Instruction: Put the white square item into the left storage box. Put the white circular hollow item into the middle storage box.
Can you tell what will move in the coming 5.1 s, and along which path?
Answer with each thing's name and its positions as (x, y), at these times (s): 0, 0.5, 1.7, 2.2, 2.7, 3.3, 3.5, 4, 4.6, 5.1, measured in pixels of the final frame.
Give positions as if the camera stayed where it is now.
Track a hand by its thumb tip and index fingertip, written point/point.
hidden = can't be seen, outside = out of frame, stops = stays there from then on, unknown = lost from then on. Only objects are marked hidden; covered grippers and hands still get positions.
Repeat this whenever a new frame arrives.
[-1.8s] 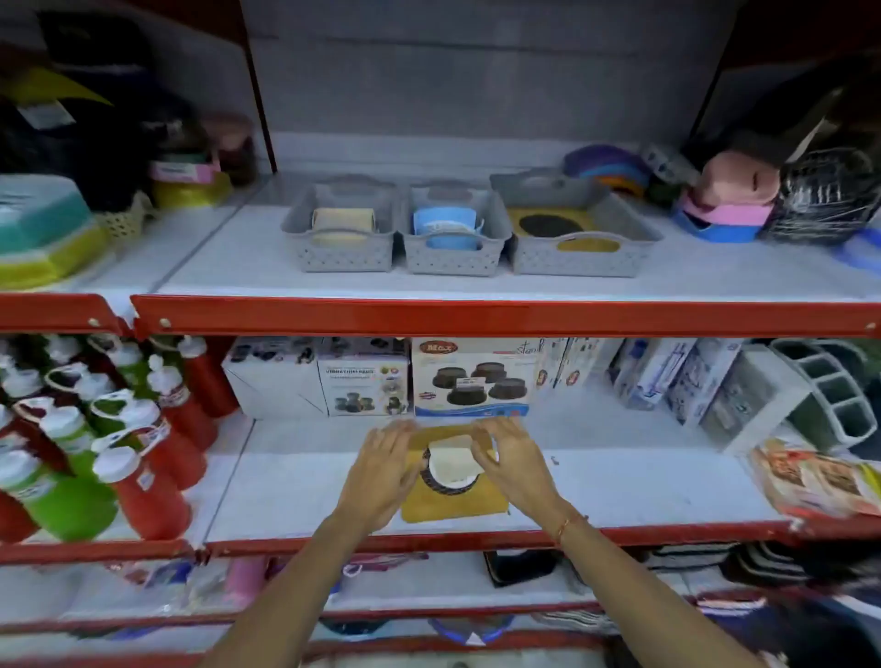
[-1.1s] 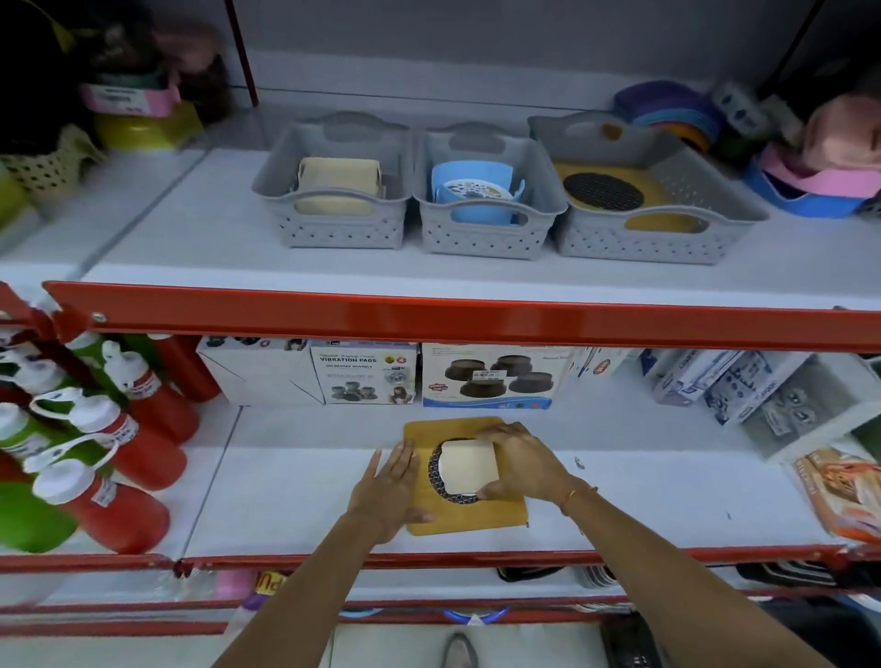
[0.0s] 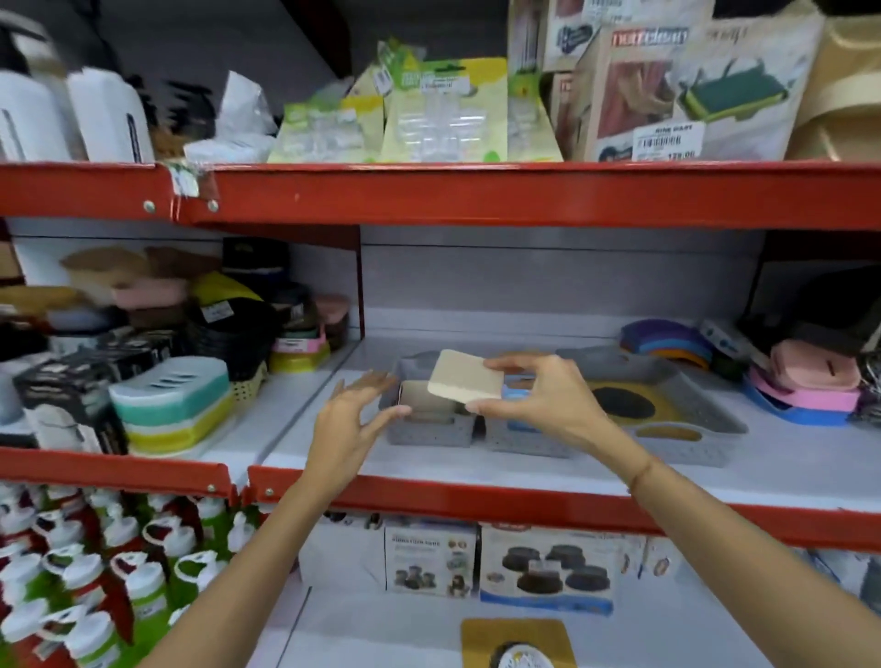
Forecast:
cream square item: (464, 377) (426, 391) stops
white round perforated strainer: (524, 658) (524, 658) (524, 658) outside outside (596, 496) (582, 416) (524, 396) (519, 403) (519, 403)
left hand: (416, 405)/(398, 376) (411, 413)/(390, 383) (512, 658)/(492, 626) outside outside/(489, 652) (517, 498)/(524, 487) (518, 422)/(520, 411) (515, 416)/(508, 415) (506, 416)/(506, 410) (524, 610)/(528, 571)
right hand: (471, 407)/(483, 367) (434, 402)/(440, 382) (529, 600)/(529, 598) outside/(527, 622) outside/(532, 628) (594, 550)/(610, 443) (572, 445)/(597, 379) (515, 406)/(527, 395) (533, 381)/(527, 393) (586, 562)/(574, 565)

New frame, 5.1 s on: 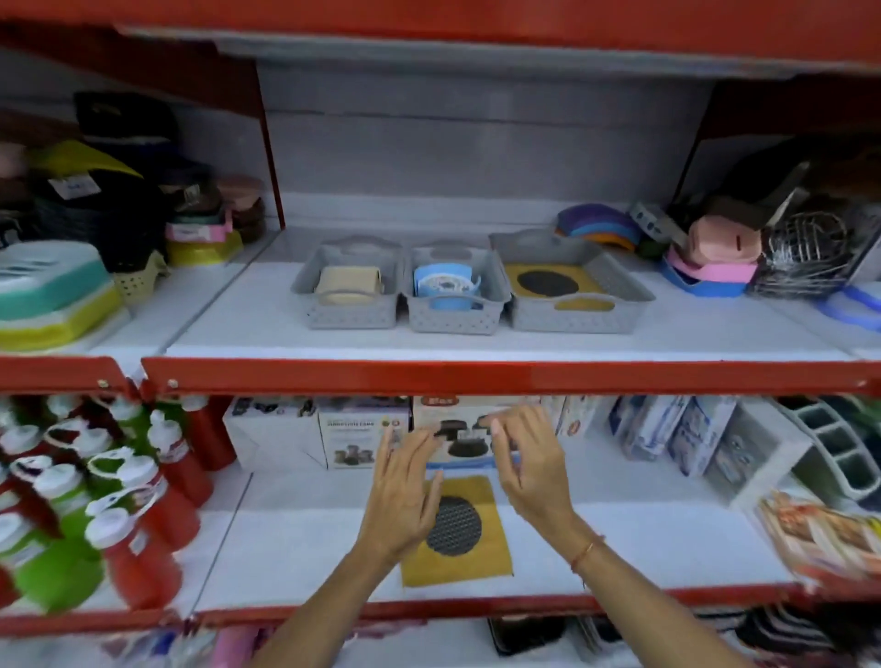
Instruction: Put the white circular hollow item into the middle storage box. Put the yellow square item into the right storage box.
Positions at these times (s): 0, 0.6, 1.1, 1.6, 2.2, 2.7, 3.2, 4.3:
yellow square mat with black mesh: (454, 528) (449, 523) (457, 510) (541, 466) (676, 279) (590, 261) (566, 269) (545, 272)
left hand: (443, 467)/(448, 436) (442, 545)/(395, 508) (449, 571)/(395, 487) (515, 521)/(496, 449) (636, 311)/(592, 308) (562, 269)/(542, 273) (537, 284)/(516, 267) (417, 246)/(402, 219)
right hand: (498, 422)/(489, 427) (466, 528)/(491, 501) (479, 552)/(500, 492) (590, 525)/(603, 422) (743, 301)/(720, 275) (613, 272)/(623, 267) (593, 293)/(598, 283) (505, 253)/(504, 233)

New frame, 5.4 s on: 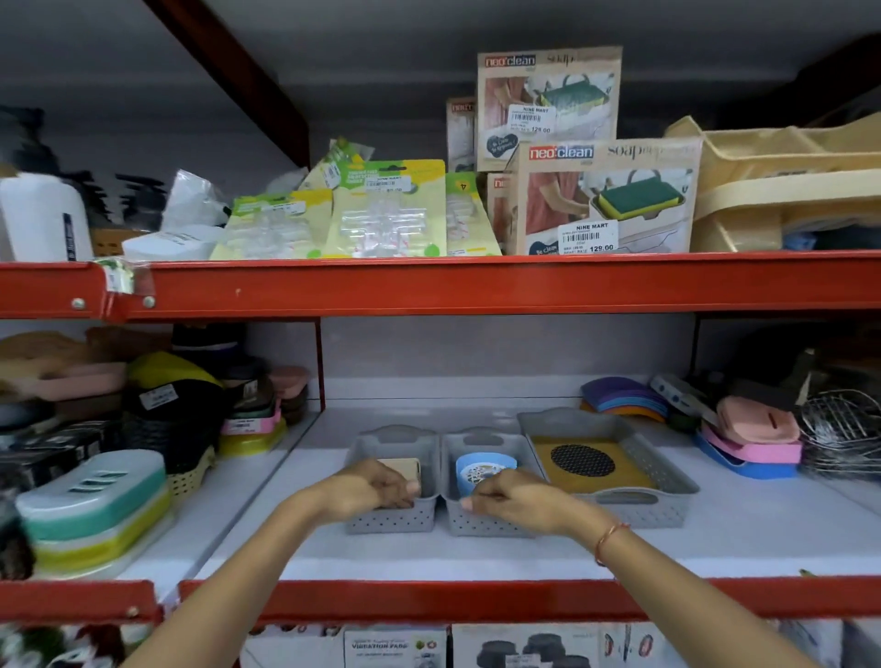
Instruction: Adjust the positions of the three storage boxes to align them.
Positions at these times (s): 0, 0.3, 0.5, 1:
small gray storage basket: (392, 483) (386, 513) (380, 526) (380, 530)
small gray storage basket: (490, 486) (488, 514) (489, 530) (503, 531)
left hand: (420, 490)/(417, 505) (409, 523)/(409, 528) (407, 542)/(407, 545) (445, 545)/(447, 517)
right hand: (461, 499)/(496, 515) (462, 529)/(478, 542) (467, 550)/(480, 574) (558, 472)/(555, 467)

